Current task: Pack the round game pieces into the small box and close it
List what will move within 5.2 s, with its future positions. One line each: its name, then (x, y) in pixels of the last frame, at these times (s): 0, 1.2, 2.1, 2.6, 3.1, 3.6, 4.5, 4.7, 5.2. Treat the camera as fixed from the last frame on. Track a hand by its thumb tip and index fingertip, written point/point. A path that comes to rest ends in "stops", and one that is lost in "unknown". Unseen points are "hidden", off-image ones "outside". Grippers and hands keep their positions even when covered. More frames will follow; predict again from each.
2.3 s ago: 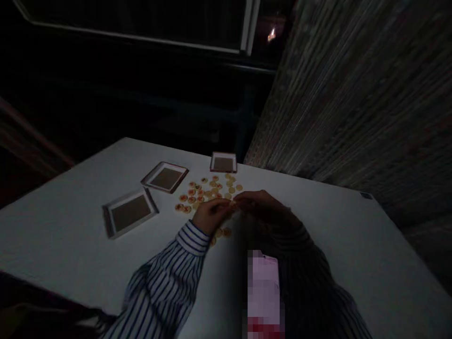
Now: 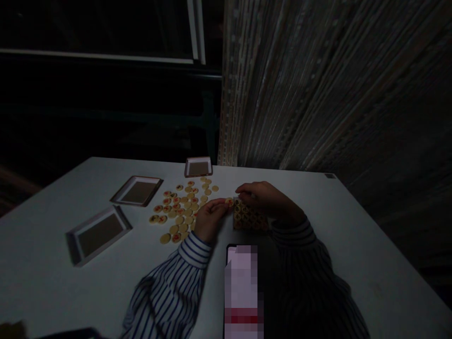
left hand: (229, 204)/(227, 201) (229, 207)/(227, 204) (228, 207)/(229, 204) (229, 208)/(228, 206) (230, 209)/(229, 207) (229, 213)/(230, 209) (229, 216)/(234, 214) stops
right hand: (242, 196)/(235, 193) (237, 205)/(230, 202) (232, 207)/(231, 206) (232, 208)/(233, 207) (234, 209)/(234, 208) (239, 209)/(239, 210) (236, 216)/(237, 211) stops

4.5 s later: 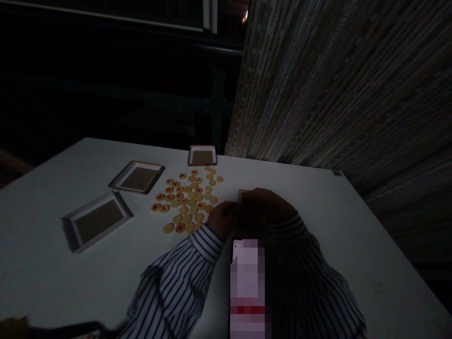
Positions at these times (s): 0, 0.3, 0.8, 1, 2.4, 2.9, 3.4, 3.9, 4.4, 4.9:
left hand: (236, 209)/(241, 207) (236, 209)/(242, 207) (236, 210)/(242, 208) (236, 210)/(241, 208) (237, 210)/(240, 208) (237, 211)/(240, 208) (238, 211)/(241, 209) (238, 212)/(241, 209) (237, 212)/(239, 211) (214, 192)/(213, 191)

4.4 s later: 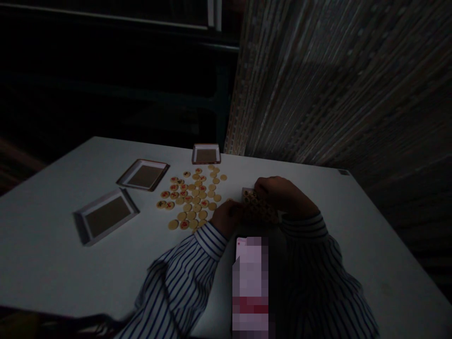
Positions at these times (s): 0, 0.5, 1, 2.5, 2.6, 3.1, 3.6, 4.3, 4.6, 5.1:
round wooden game piece with red character: hidden hidden hidden (199, 232) (198, 233) (194, 233) (196, 227) (229, 209) (243, 205) (251, 198)
left hand: (241, 210)/(243, 209) (218, 190)/(217, 189) (187, 198)/(186, 196) (199, 238)/(196, 229) (199, 238)/(196, 229) (196, 238)/(194, 229) (199, 232)/(194, 222) (231, 215)/(228, 204) (244, 210)/(241, 200) (251, 202)/(249, 194)
right hand: (258, 188)/(260, 191) (255, 185)/(254, 186) (251, 188)/(249, 187) (215, 244)/(211, 236) (216, 243)/(211, 236) (217, 242)/(212, 234) (225, 236)/(219, 229) (265, 216)/(261, 211) (276, 211)/(272, 205) (276, 209)/(272, 205)

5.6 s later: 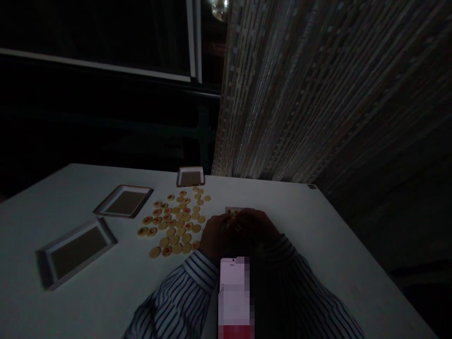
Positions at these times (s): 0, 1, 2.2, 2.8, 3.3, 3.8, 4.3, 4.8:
left hand: (232, 224)/(231, 216) (228, 219)/(227, 218) (229, 219)/(228, 214) (227, 217)/(227, 216) (229, 217)/(227, 215) (227, 218)/(227, 216) (222, 217)/(223, 217) (224, 220)/(224, 219)
right hand: (238, 219)/(236, 220) (234, 218)/(232, 217) (235, 218)/(231, 215) (235, 217)/(230, 216) (229, 221)/(226, 216) (230, 220)/(230, 223) (239, 221)/(237, 217) (240, 225)/(241, 225)

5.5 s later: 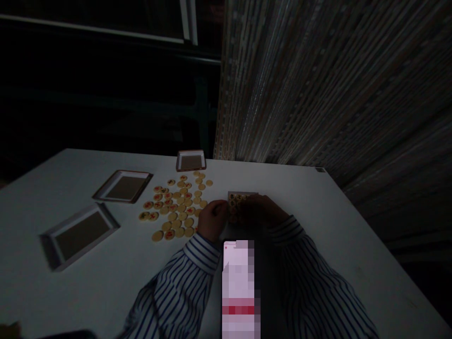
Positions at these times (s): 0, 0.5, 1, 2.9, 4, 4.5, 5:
left hand: (227, 206)/(227, 203) (227, 206)/(227, 204) (227, 207)/(228, 204) (226, 208)/(227, 205) (226, 207)/(227, 205) (220, 209)/(222, 206) (184, 203)/(188, 198)
right hand: (243, 210)/(245, 211) (243, 213)/(244, 212) (244, 212)/(244, 212) (251, 206)/(248, 203) (251, 200)/(246, 198) (248, 200)/(244, 199) (235, 201)/(233, 201)

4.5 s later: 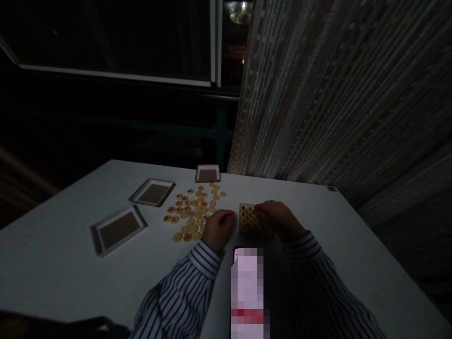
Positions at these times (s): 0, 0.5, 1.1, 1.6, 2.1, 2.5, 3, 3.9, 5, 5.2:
round wooden game piece: hidden hidden hidden hidden hidden hidden (192, 211) (193, 208) (209, 211) (213, 212)
left hand: (232, 217)/(235, 215) (202, 209)/(205, 206) (190, 215)/(194, 211) (187, 216)/(191, 212) (185, 217)/(192, 211) (185, 218)/(192, 212) (184, 212)/(189, 207) (191, 208)/(193, 205) (208, 211)/(210, 206) (212, 212)/(214, 207)
right hand: (259, 212)/(255, 211) (246, 211)/(244, 212) (218, 210)/(219, 211) (197, 213)/(199, 211) (192, 214)/(194, 212) (191, 215)/(194, 212) (190, 212)/(195, 209) (193, 211)/(196, 205) (216, 216)/(216, 209) (226, 214)/(224, 208)

